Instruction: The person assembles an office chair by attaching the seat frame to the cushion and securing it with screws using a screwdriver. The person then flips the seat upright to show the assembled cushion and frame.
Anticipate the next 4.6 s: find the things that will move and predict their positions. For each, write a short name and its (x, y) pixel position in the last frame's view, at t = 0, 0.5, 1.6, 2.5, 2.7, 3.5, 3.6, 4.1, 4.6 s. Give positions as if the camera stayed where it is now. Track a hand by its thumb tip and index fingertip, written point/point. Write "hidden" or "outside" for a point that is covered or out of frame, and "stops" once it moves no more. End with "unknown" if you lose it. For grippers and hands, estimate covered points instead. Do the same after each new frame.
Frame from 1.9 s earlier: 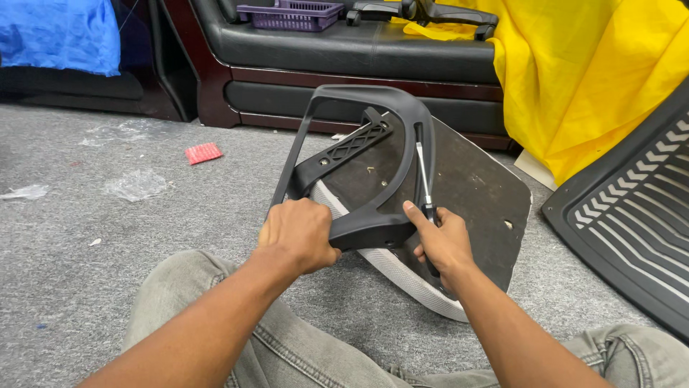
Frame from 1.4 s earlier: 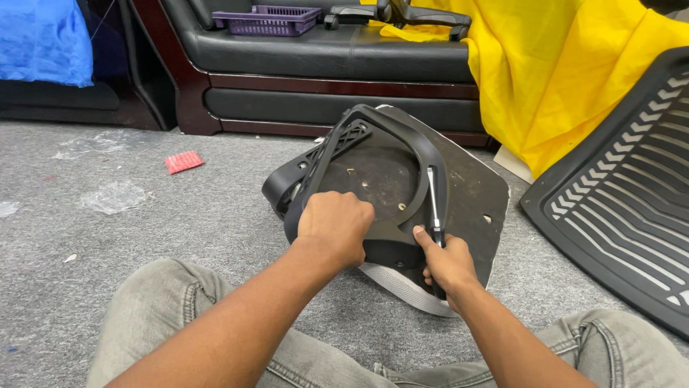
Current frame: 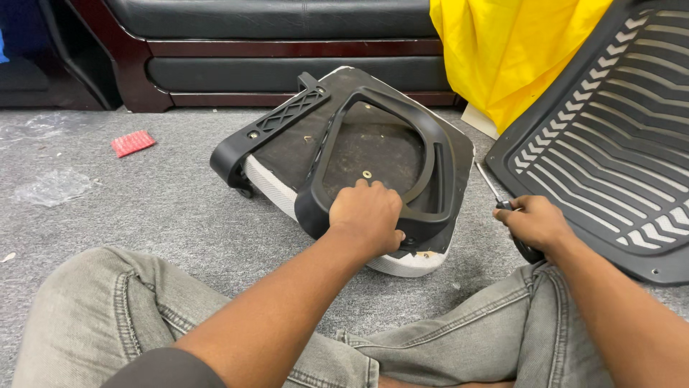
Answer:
black plastic loop armrest frame: (377, 170) (379, 168) (380, 172) (380, 173) (379, 175) (428, 193) (429, 193) (434, 185) (448, 179)
chair seat cushion with one armrest: (362, 165) (362, 165) (362, 165) (363, 169) (361, 170) (352, 158) (351, 156) (345, 148) (340, 146)
black-handled screwdriver: (503, 205) (563, 231) hidden hidden hidden hidden hidden hidden hidden
left hand: (399, 240)/(382, 212) (421, 249)/(418, 229) (366, 268)/(366, 270) (363, 238)/(370, 247) (360, 234)/(373, 248) (373, 227)/(382, 237) (363, 221)/(377, 233) (341, 208)/(344, 215) (324, 199)/(334, 207)
right hand: (498, 214)/(508, 213) (560, 243)/(574, 236) (555, 247)/(563, 250) (440, 208)/(428, 234) (436, 210)/(427, 234) (495, 226)/(492, 235) (497, 225)/(495, 233) (501, 221)/(499, 226) (510, 229)/(507, 234)

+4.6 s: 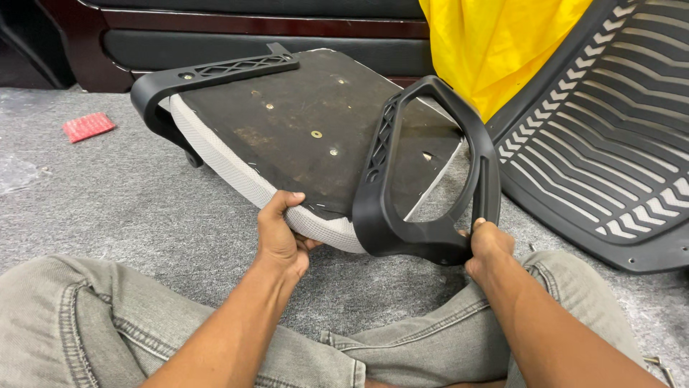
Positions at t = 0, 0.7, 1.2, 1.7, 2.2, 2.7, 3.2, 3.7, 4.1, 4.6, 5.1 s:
black plastic loop armrest frame: (424, 172) (416, 174) (408, 173) (399, 174) (397, 173) (395, 174) (396, 180) (397, 179) (399, 176) (403, 173) (405, 173)
chair seat cushion with one armrest: (314, 135) (307, 109) (307, 109) (305, 110) (306, 108) (304, 111) (304, 116) (307, 119) (309, 119) (319, 123) (325, 127)
left hand: (296, 193)/(307, 202) (300, 150)/(313, 155) (302, 158)/(314, 163) (299, 159)/(313, 161) (299, 154)/(311, 160) (339, 152)/(339, 173) (367, 178)/(365, 194) (365, 183)/(361, 198) (364, 184)/(359, 198) (367, 186)/(359, 204) (367, 185)/(364, 202)
right hand: (483, 223)/(480, 228) (422, 230)/(424, 245) (420, 236)/(432, 245) (426, 104)/(402, 133) (395, 117)/(388, 131) (393, 120)/(389, 130) (391, 128)/(390, 141) (394, 130)/(387, 150) (394, 126)/(384, 151) (402, 125)/(382, 155) (414, 119)/(381, 156)

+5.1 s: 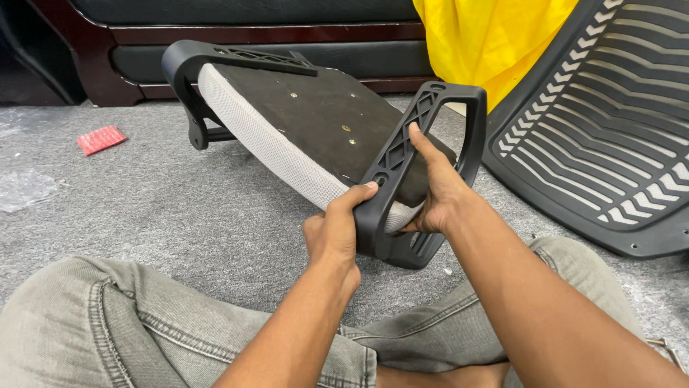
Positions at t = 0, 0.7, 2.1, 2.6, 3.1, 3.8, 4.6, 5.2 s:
black plastic loop armrest frame: (406, 175) (407, 174) (403, 224) stops
chair seat cushion with one armrest: (326, 134) (325, 140) (314, 173) stops
left hand: (369, 187)/(366, 205) (369, 192)/(351, 213) (367, 223)/(336, 204) (420, 191)/(405, 185) (511, 182)/(500, 185) (599, 217)/(586, 218) (590, 224)/(581, 221) (557, 215)/(554, 215)
right hand: (412, 123)/(381, 160) (416, 131)/(417, 187) (443, 196)/(447, 209) (506, 187)/(501, 191) (582, 202)/(571, 204) (645, 274)/(640, 273) (613, 315)/(609, 308) (630, 303)/(620, 307)

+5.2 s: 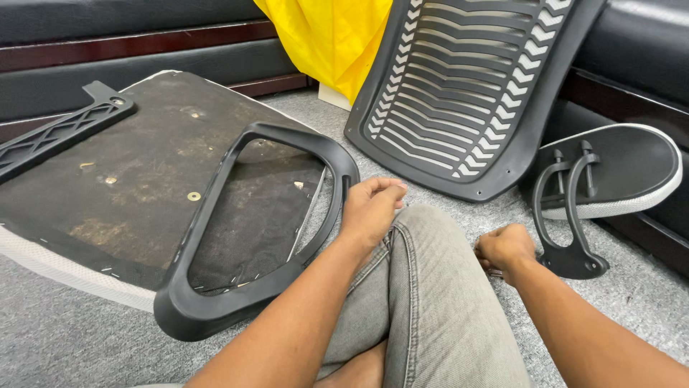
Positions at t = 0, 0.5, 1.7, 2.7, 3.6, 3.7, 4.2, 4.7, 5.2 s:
black plastic loop armrest frame: (261, 228) (261, 228) (268, 225) (302, 204) (326, 200) (325, 200) (324, 200) (324, 197) (331, 199)
small metal screw: hidden (437, 206) (345, 176) (336, 102) (345, 98) (345, 97) (348, 97) hidden hidden
left hand: (404, 185)/(405, 185) (306, 167)/(303, 164) (219, 194)/(217, 198) (311, 162)/(282, 142) (343, 159)/(319, 141) (343, 160)/(319, 141) (344, 159)/(325, 139) (304, 146)/(316, 148) (303, 203)/(320, 234)
right hand: (483, 244)/(478, 249) (438, 205)/(437, 205) (345, 180)/(347, 174) (338, 104)/(343, 100) (350, 98)/(357, 95) (350, 98)/(356, 95) (351, 93)/(360, 96) (362, 99)/(360, 120) (363, 104)/(364, 114)

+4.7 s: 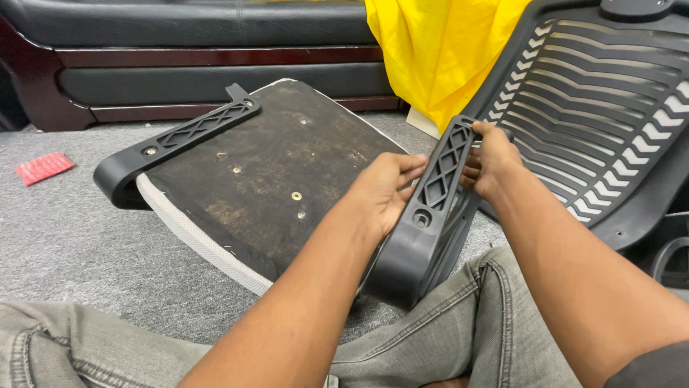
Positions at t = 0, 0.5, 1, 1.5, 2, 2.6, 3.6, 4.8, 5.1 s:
black plastic loop armrest frame: (431, 210) (433, 213) (431, 211) (434, 210) (433, 207) (425, 203) (382, 195) (381, 203) (371, 207)
chair seat cushion with one armrest: (277, 183) (277, 183) (277, 183) (278, 190) (280, 185) (277, 160) (271, 153) (281, 152) (290, 150)
left hand: (419, 160)/(428, 163) (399, 212)/(407, 245) (345, 244)/(332, 235) (303, 259)/(246, 299) (317, 257)/(317, 277) (310, 233)/(318, 237) (316, 222)/(336, 229) (319, 212)/(346, 234) (309, 204)/(277, 271)
right hand: (476, 122)/(471, 141) (477, 127)/(479, 136) (479, 124)/(485, 136) (478, 118)/(470, 131) (476, 116)/(473, 130) (462, 110)/(456, 120) (421, 109)/(427, 118) (411, 116)/(404, 121) (409, 117)/(403, 123)

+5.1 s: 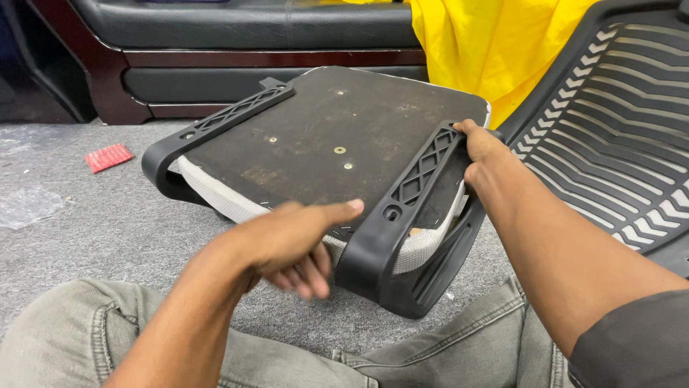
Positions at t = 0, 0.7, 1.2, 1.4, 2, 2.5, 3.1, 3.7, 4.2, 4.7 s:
black plastic loop armrest frame: (411, 216) (417, 217) (417, 220) (419, 217) (420, 209) (416, 209) (420, 208) (417, 209) (414, 209) (413, 202)
chair seat cushion with one armrest: (334, 156) (333, 155) (340, 157) (342, 157) (354, 129) (353, 120) (357, 118) (358, 115) (344, 147) (344, 150)
left hand: (357, 207)/(322, 273) (448, 159)/(453, 127) (451, 157)/(455, 132) (463, 166)/(458, 130) (462, 150)/(456, 122) (462, 147)/(451, 131) (465, 144)/(451, 135) (467, 140)/(460, 121) (487, 125)/(464, 102) (449, 201)/(454, 256)
right hand: (454, 125)/(448, 131) (453, 121)/(442, 131) (476, 165)/(453, 167) (460, 171)/(439, 167) (462, 162)/(447, 158) (459, 156)/(447, 153) (463, 155)/(449, 150) (466, 148)/(445, 141) (455, 139)/(447, 148) (448, 140)/(445, 143)

